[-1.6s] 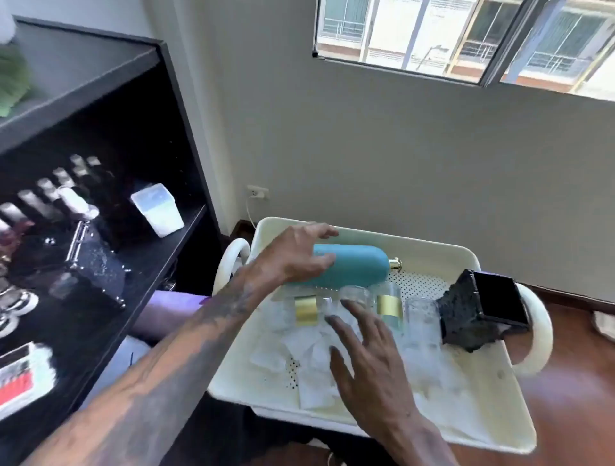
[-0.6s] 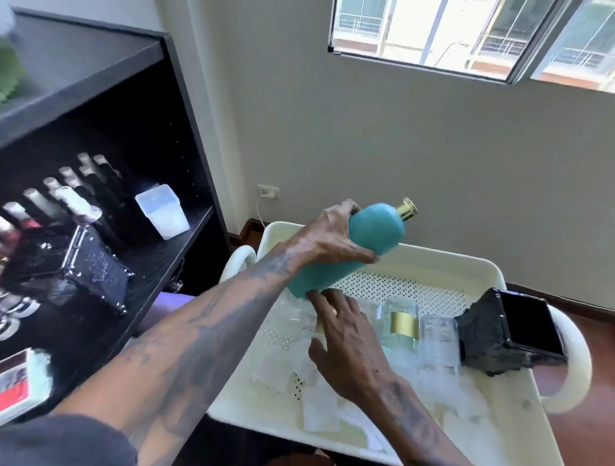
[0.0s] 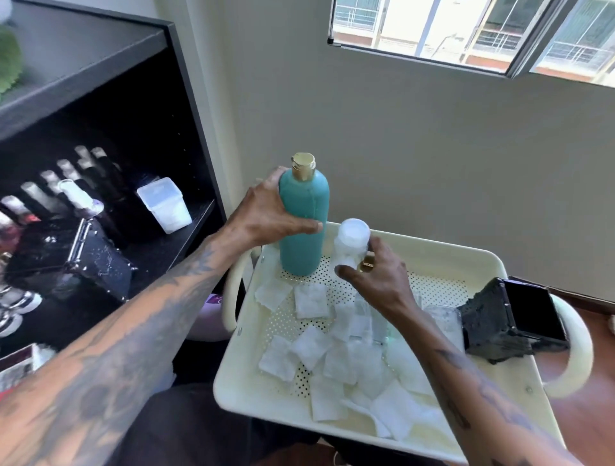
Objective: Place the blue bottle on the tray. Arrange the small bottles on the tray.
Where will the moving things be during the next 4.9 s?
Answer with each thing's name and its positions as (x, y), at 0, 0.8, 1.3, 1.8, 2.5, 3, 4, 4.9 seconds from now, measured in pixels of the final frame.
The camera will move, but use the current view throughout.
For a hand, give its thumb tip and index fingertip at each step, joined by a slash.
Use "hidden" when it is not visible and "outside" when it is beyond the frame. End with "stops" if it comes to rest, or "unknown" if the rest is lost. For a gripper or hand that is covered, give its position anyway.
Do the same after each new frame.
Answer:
small clear bottle with gold label: (351, 246) (334, 254) stops
small clear bottle with gold label: (372, 316) (372, 316) (372, 331) (374, 322) (384, 265) (371, 256) (365, 253) (365, 253)
small greenish bottle with gold label: (407, 318) (407, 318) (411, 319) (411, 322) (425, 278) (397, 264) stops
small clear bottle with gold label: (444, 325) (444, 325) (444, 325) (444, 325) (444, 325) (444, 325) (441, 322) (420, 278)
left hand: (324, 226)/(305, 181) (279, 305)/(268, 267) (394, 373)/(352, 322) (394, 365)/(357, 321) (397, 264)/(396, 233) (378, 245)/(387, 222) (336, 362)/(328, 323) (336, 361)/(327, 322)
right hand: (338, 268)/(356, 238) (431, 333)/(426, 319) (395, 347)/(424, 324) (407, 349)/(434, 321) (436, 265)/(450, 246) (409, 249)/(411, 230) (435, 351)/(441, 319) (416, 273)/(429, 239)

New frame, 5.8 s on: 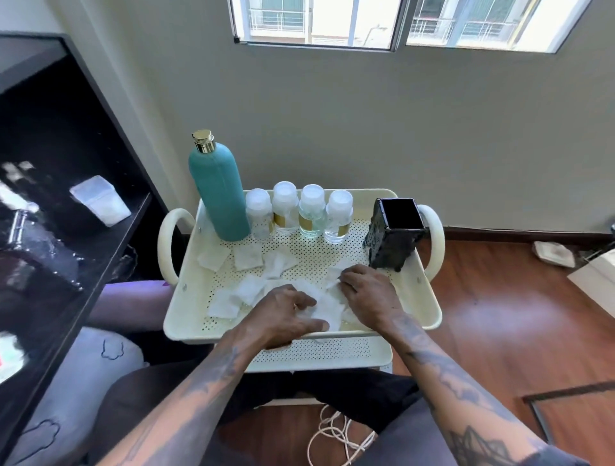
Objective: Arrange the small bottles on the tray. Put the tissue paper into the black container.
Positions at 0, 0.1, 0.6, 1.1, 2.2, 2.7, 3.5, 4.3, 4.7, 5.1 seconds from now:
black rectangular container: (394, 233) (394, 233) (394, 233) (394, 233) (394, 233) (394, 233) (394, 233) (394, 233) (393, 236) (386, 254)
white tissue square: hidden hidden (350, 274) (347, 279) (360, 281) (422, 163) hidden hidden hidden hidden
white tissue square: hidden hidden hidden hidden hidden hidden hidden (340, 299) (333, 274) (390, 220)
left hand: (329, 323)/(315, 302) (332, 323)/(316, 302) (311, 304)/(312, 300) (309, 301)/(309, 301) (318, 306)/(310, 310) (319, 300)/(312, 310) (319, 298)/(312, 306) (335, 301)/(340, 290) (319, 260)/(324, 259) (377, 214)/(377, 212)
right hand: (341, 277)/(337, 276) (342, 276)/(339, 276) (361, 262)/(360, 266) (363, 280)/(356, 270) (371, 276)/(372, 275) (424, 175)/(430, 181) (392, 219)/(391, 227) (415, 235)/(408, 192) (402, 241)/(401, 198) (394, 256)/(393, 208)

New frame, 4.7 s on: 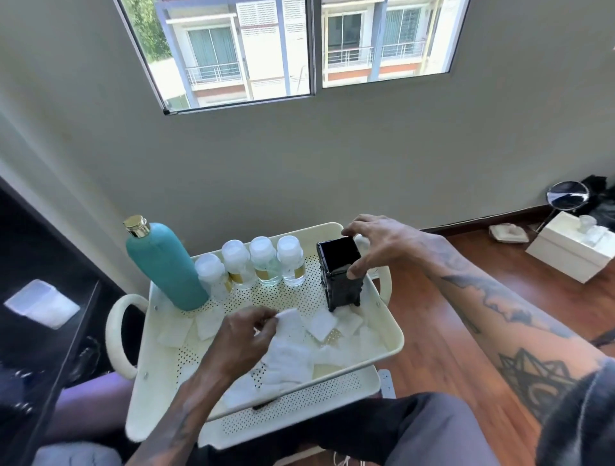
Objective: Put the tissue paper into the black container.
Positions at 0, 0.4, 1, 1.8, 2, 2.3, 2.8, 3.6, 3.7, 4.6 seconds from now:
black rectangular container: (340, 272) (336, 291) (339, 293) (337, 285) stops
white tissue square: (289, 325) (328, 263) (335, 281) stops
white tissue square: hidden hidden hidden hidden hidden hidden (344, 325) (324, 340) (323, 339) (326, 244)
left hand: (274, 314)/(279, 311) (315, 258)/(316, 256) (316, 274)/(319, 266) (315, 300)/(313, 265) (326, 349)/(318, 328) (309, 347)/(312, 345) (262, 345)/(267, 339) (239, 360)/(241, 357) stops
right hand: (348, 275)/(340, 233) (343, 293)/(334, 245) (347, 291)/(342, 242) (360, 334)/(360, 320) (350, 337)/(348, 321) (359, 327)/(357, 330) (369, 316)/(352, 312) (339, 330)/(332, 329) (336, 322)/(331, 323) (340, 244)/(345, 246)

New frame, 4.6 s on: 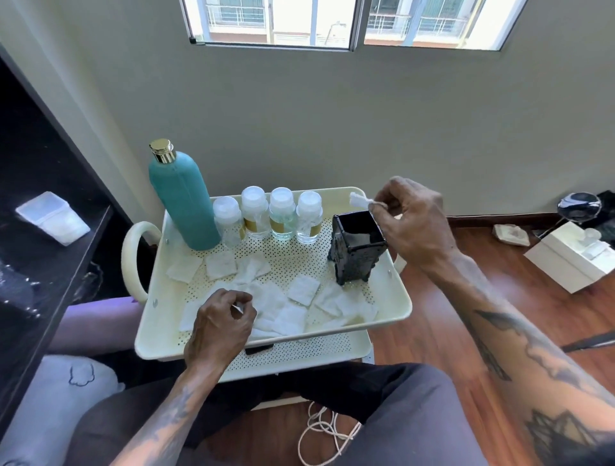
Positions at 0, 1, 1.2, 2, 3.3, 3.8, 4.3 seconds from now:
black rectangular container: (357, 246) (361, 242) (360, 243) (362, 247) (340, 246) stops
white tissue square: (360, 201) (360, 238) (360, 238) hidden hidden hidden hidden
white tissue square: (240, 306) (249, 294) (275, 280) (356, 237) (350, 237) (350, 237) hidden
white tissue square: hidden hidden hidden hidden (342, 293) (351, 270) (340, 221)
left hand: (251, 305)/(253, 302) (249, 302)/(249, 285) (272, 278)/(277, 265) (349, 224)/(347, 225) (247, 312)/(248, 303) (251, 304)/(254, 305) (252, 302)/(255, 303)
right hand: (373, 203)/(378, 206) (383, 248)/(365, 202) (377, 254)/(364, 202) (373, 253)/(358, 205) (352, 291)/(347, 288) (363, 263)/(368, 260) (351, 220)/(340, 223)

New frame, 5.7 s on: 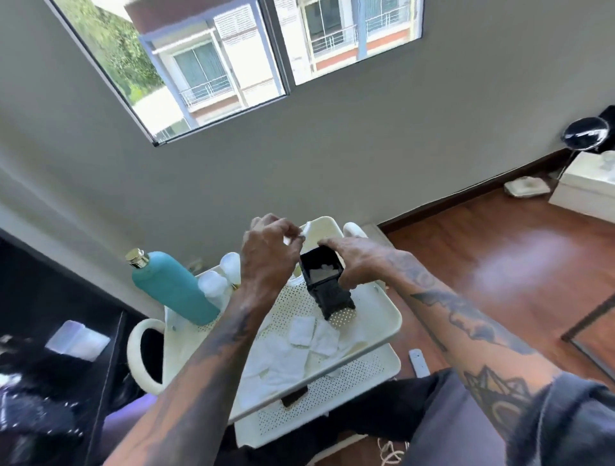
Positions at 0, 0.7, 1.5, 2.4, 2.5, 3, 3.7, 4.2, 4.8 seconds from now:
black rectangular container: (326, 282) (327, 282) (294, 296) (294, 296) (294, 296) (294, 296) (294, 296) (315, 290) (324, 286)
white tissue square: (300, 232) (320, 267) (320, 267) (320, 267) (320, 267) hidden hidden hidden hidden
white tissue square: hidden hidden (321, 341) (316, 336) (311, 340) (297, 255) (317, 274) stops
white tissue square: hidden hidden hidden hidden hidden (255, 359) (254, 360) (253, 299) (294, 232)
left hand: (303, 232)/(300, 232) (282, 278)/(297, 269) (271, 365)/(271, 365) (232, 366)/(239, 369) (233, 365)/(239, 368) (233, 366)/(242, 367) (236, 366)/(239, 358) (236, 298)/(235, 291) (281, 243)/(277, 233)
right hand: (348, 281)/(321, 240) (351, 282)/(321, 238) (326, 352)/(322, 338) (315, 336)/(318, 327) (312, 327)/(312, 326) (302, 249)/(305, 249) (330, 264)/(313, 251) (340, 289)/(315, 244) (339, 290)/(315, 246)

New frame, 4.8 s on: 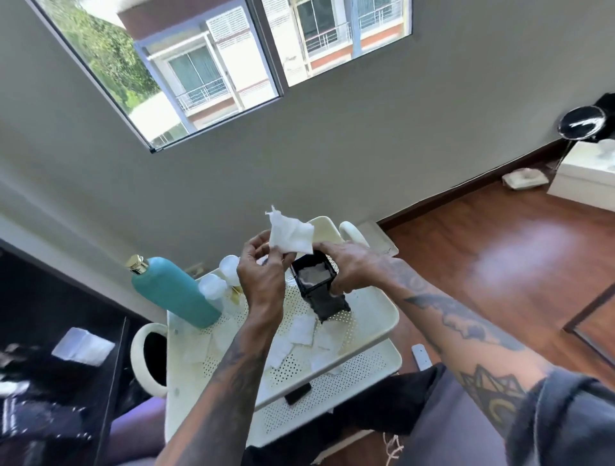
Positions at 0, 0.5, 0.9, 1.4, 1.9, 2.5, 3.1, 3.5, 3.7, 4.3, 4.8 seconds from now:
white tissue square: (289, 233) (301, 259) (304, 259) (317, 267) (312, 273) (312, 273) (312, 273) hidden hidden hidden hidden
white tissue square: hidden hidden hidden hidden (319, 340) (324, 333) (289, 235) (295, 266) (297, 279) (308, 280) hidden
white tissue square: hidden hidden hidden hidden hidden hidden (258, 366) (256, 367) (256, 366) (273, 267) (303, 272)
left hand: (276, 245)/(271, 236) (303, 272)/(303, 269) (314, 271)/(314, 281) (309, 267)/(314, 257) (277, 304)/(282, 298) (279, 339)/(281, 333) (247, 366)/(252, 365) (243, 366)/(249, 365) (243, 365)/(248, 362) (261, 276)/(263, 269) (290, 278)/(305, 271)
right hand: (336, 289)/(311, 246) (335, 290)/(312, 244) (335, 290)/(313, 246) (335, 292)/(311, 249) (331, 293)/(317, 237) (334, 329)/(341, 324) (301, 244)/(300, 242) (288, 273)/(315, 283) (294, 270)/(302, 264) (325, 301)/(313, 252) (322, 299)/(312, 248)

